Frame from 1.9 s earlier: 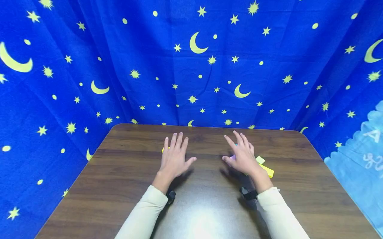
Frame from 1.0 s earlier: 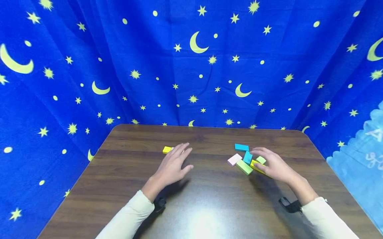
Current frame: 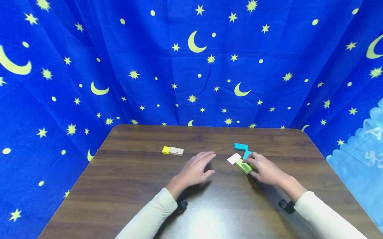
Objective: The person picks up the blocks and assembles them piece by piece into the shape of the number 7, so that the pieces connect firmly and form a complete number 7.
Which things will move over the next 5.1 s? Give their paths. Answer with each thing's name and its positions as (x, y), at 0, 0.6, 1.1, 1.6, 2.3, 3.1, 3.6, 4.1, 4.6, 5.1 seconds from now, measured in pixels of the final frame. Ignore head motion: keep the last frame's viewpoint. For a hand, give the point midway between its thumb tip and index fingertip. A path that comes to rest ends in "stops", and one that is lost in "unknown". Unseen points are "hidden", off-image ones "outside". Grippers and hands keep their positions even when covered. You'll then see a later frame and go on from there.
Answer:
pink rectangular block: (234, 159) (234, 159) (234, 159) (236, 158) (231, 166) (229, 166) (228, 168) (225, 173) (215, 181) (207, 192)
left hand: (214, 163) (223, 163) (230, 166) (232, 167) (229, 169) (229, 169) (228, 171) (224, 174) (214, 181) (206, 193)

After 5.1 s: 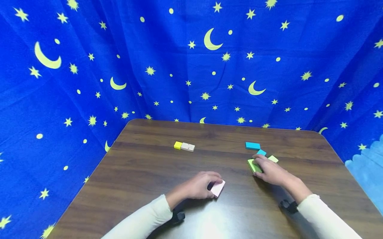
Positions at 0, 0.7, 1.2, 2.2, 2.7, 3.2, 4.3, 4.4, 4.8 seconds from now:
lime green rectangular block: (255, 166) (254, 166) (252, 166) (251, 167) (249, 158) (241, 157) (225, 163) (225, 163) (225, 166)
left hand: (217, 189) (212, 197) stops
right hand: (251, 168) (251, 168) (248, 169) (249, 167) (248, 159) (240, 157) (225, 162) (224, 161) (224, 165)

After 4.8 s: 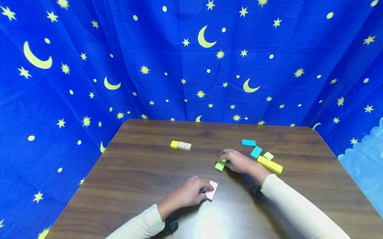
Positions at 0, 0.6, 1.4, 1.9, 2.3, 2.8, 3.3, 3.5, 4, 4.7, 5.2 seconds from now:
lime green rectangular block: (221, 164) (219, 169) (217, 173) (216, 174) (217, 174) (218, 173) stops
left hand: (209, 194) (210, 193) (212, 192) (212, 189) (211, 190) (213, 185) stops
right hand: (220, 163) (217, 168) (215, 173) (215, 173) (215, 173) (216, 172) (215, 172) (215, 173) (216, 173) (220, 170) (241, 152)

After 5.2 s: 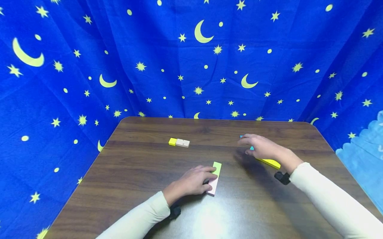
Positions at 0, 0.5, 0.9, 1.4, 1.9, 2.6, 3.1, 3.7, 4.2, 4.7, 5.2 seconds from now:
turquoise rectangular block: (247, 139) (247, 139) (247, 139) (247, 139) (246, 139) (243, 138) (232, 140) (222, 148) (220, 153) (220, 157) (220, 158)
right hand: (240, 148) (253, 140) (252, 137) (249, 136) (245, 138) (242, 138) (232, 140) (221, 147) (220, 153) (219, 157) (219, 157)

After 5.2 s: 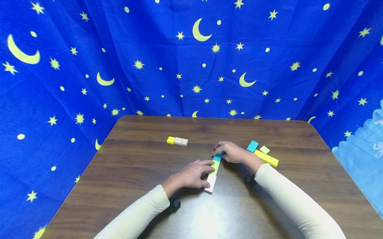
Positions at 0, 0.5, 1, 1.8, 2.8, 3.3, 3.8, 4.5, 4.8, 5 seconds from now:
long yellow block: (266, 158) (266, 158) (266, 158) (266, 158) (266, 158) (266, 158) (266, 158) (260, 152) (262, 153) (264, 155)
right hand: (217, 156) (216, 156) (216, 156) (216, 157) (217, 154) (250, 152) (268, 153) (262, 158) stops

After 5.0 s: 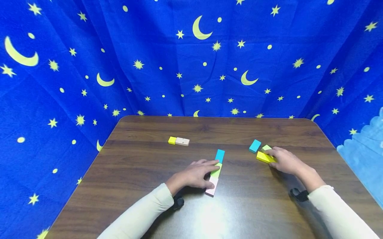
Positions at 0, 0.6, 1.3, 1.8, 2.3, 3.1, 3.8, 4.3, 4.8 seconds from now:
long yellow block: (268, 159) (273, 156) (262, 141) (242, 136) (229, 140) (227, 142) (227, 144) (223, 145) (223, 146)
right hand: (266, 158) (270, 156) (259, 141) (243, 134) (230, 138) (227, 141) (226, 142) (222, 144) (221, 144)

